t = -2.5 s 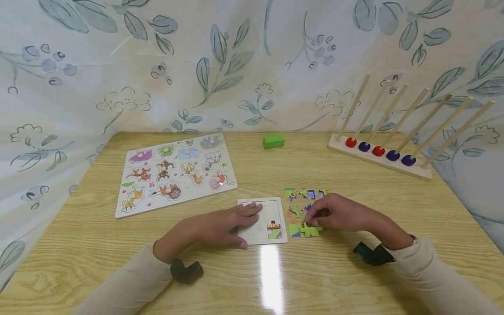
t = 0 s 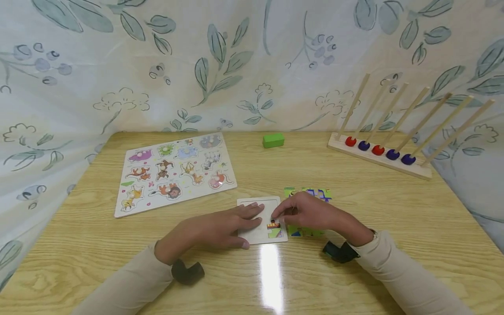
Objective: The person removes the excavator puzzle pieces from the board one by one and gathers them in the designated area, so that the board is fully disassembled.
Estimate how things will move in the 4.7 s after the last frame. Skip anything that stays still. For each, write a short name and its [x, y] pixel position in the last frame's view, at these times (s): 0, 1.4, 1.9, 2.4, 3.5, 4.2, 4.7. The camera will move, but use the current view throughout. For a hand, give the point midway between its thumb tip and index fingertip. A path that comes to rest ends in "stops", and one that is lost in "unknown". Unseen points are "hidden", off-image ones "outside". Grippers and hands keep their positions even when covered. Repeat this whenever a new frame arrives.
green jigsaw corner piece with orange and dark markings: [274, 230] [274, 230] [278, 228] [288, 227] [315, 224] [329, 231] [334, 230]
right hand: [278, 221] [273, 226] [278, 223] [289, 221] [316, 218] [330, 223] [333, 223]

